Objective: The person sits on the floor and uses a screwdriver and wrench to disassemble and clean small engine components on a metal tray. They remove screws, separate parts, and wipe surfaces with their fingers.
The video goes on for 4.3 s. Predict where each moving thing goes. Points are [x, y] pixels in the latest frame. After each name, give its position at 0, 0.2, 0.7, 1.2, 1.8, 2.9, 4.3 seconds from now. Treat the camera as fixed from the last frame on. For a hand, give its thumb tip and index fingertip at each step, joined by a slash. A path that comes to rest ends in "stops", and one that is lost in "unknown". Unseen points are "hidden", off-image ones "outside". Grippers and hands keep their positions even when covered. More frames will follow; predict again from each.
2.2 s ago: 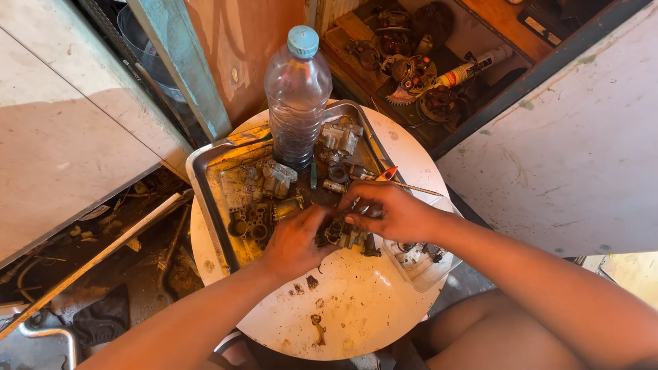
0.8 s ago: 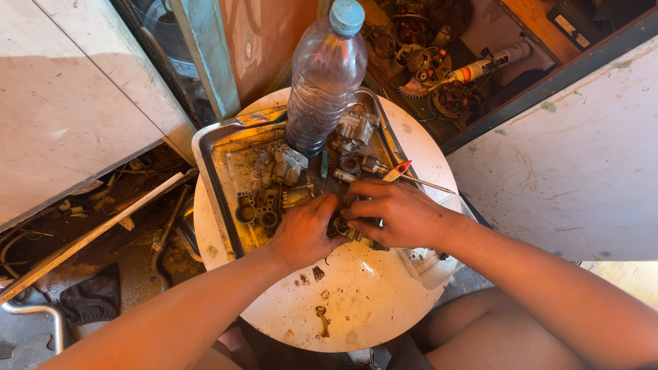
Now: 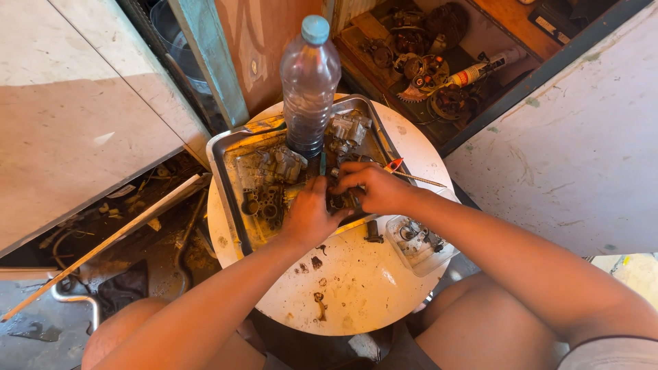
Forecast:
small dark carburetor body: [344, 200] [345, 199] [350, 194] [354, 190] [352, 191] stops
small brush with red-tipped orange handle: [389, 169] [389, 169] [389, 169] [383, 183] [377, 173] [384, 158] [384, 158]
left hand: [350, 212]/[330, 191] [353, 211]/[333, 181] [344, 192]/[349, 185] [343, 193]/[349, 183] [344, 193]/[351, 189] [339, 189]/[351, 191] [334, 186]/[352, 184]
right hand: [347, 192]/[339, 197] [349, 187]/[343, 194] [356, 191]/[349, 191] [407, 189]/[405, 189] [384, 190]/[383, 182] [346, 193]/[353, 181] [351, 193]/[345, 186]

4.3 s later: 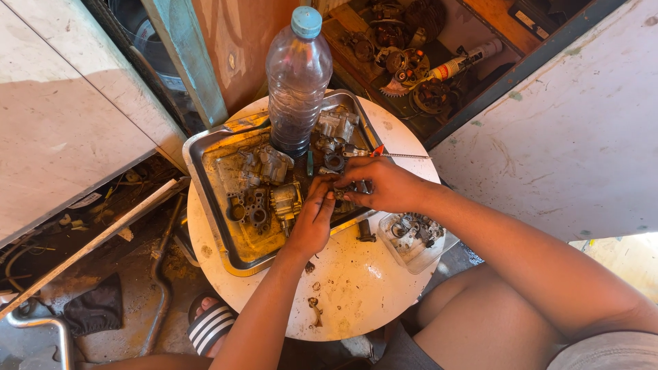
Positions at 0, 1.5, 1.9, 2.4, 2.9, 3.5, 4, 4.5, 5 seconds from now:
left hand: [327, 188]/[345, 185] [328, 212]/[327, 177] [330, 208]/[333, 175] [336, 210]/[333, 181] [339, 204]/[335, 183] stops

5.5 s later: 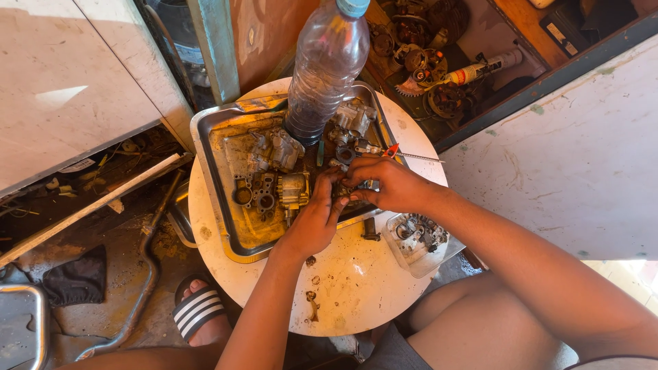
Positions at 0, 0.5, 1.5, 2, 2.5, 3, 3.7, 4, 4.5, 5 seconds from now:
screwdriver with grey and cream handle: [393, 153] [393, 153] [393, 153] [393, 153] [393, 153] [393, 153] [393, 153] [393, 153] [393, 151] [407, 148]
right hand: [348, 196]/[351, 192] [349, 193]/[355, 190] [349, 192]/[350, 189] [352, 183]/[354, 188] [353, 187]/[353, 189] [352, 189]/[352, 191] [360, 176]/[357, 175] [391, 168]/[386, 158] [399, 154]/[392, 145] [416, 149]/[408, 144]

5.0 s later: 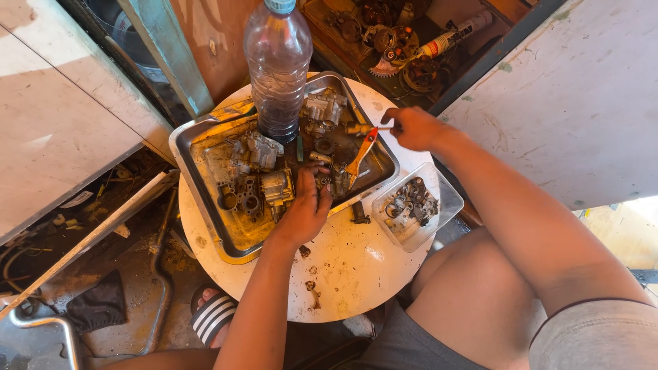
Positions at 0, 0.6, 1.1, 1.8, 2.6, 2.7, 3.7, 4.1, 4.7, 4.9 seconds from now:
screwdriver with grey and cream handle: [380, 128] [364, 96] [349, 113] [342, 116] [336, 128] [340, 127] [338, 123] [346, 124] [361, 106] [352, 102]
right hand: [392, 128]/[383, 125] [364, 118]/[360, 107] [342, 138]/[340, 128] [341, 141]/[339, 130] [336, 151]/[333, 143] [337, 152]/[333, 141] [332, 157]/[326, 149] [326, 159]/[330, 152] [335, 133]/[336, 126] [343, 118]/[340, 131]

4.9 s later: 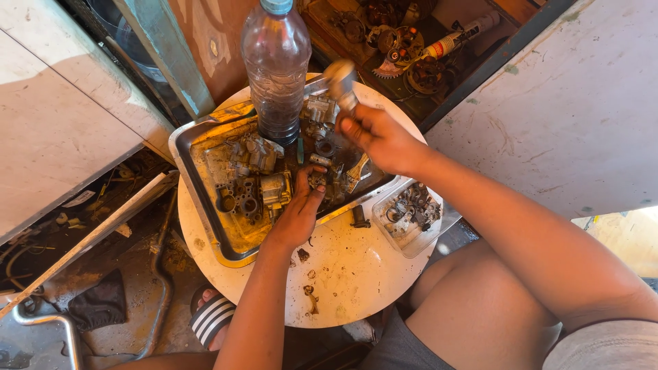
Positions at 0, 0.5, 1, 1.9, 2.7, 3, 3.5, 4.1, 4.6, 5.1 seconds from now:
screwdriver with grey and cream handle: [347, 106] [321, 174] [323, 181] [318, 177] [317, 185] [317, 179] stops
small dark carburetor body: [327, 182] [328, 194] stops
left hand: [318, 183]/[324, 167] [314, 187]/[310, 175] [312, 198]/[313, 185] [322, 193]/[325, 208] [323, 197]/[310, 164] [324, 198]/[326, 195] [325, 192]/[320, 205] [325, 193]/[319, 208] [326, 192]/[317, 215] [325, 195]/[316, 215]
right hand: [342, 120]/[339, 133] [324, 184]/[321, 180] [327, 180]/[319, 178] [321, 182]/[317, 172] [321, 188]/[313, 176] [321, 183]/[317, 173] [322, 180]/[319, 175] [322, 180]/[318, 177] [321, 183]/[313, 175] [322, 186]/[314, 175]

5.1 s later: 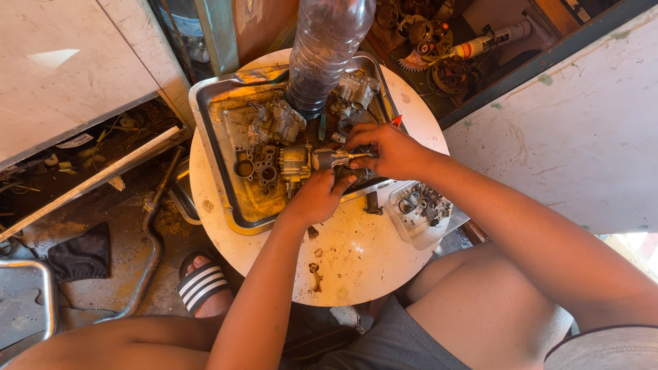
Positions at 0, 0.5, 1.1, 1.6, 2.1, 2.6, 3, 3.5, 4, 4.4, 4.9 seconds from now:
screwdriver with grey and cream handle: [343, 157] [349, 155] [346, 152] [345, 157] [349, 155] [355, 155] [354, 146] [355, 140] [352, 142] [353, 144] [351, 149]
left hand: [350, 175]/[336, 193] [347, 175]/[341, 159] [346, 169]/[339, 163] [349, 171]/[342, 187] [345, 174]/[339, 152] [351, 166]/[348, 148] [353, 166]/[328, 137] [353, 163]/[329, 135] [347, 165]/[331, 148] [341, 159]/[331, 134] [343, 156]/[337, 139]
right hand: [350, 164]/[343, 152] [351, 162]/[347, 152] [352, 160]/[349, 152] [351, 165]/[348, 155] [357, 160]/[350, 152] [360, 160]/[355, 146] [361, 153]/[357, 146] [366, 150]/[361, 139] [355, 150]/[353, 144] [356, 151]/[353, 147] [355, 157]/[352, 148]

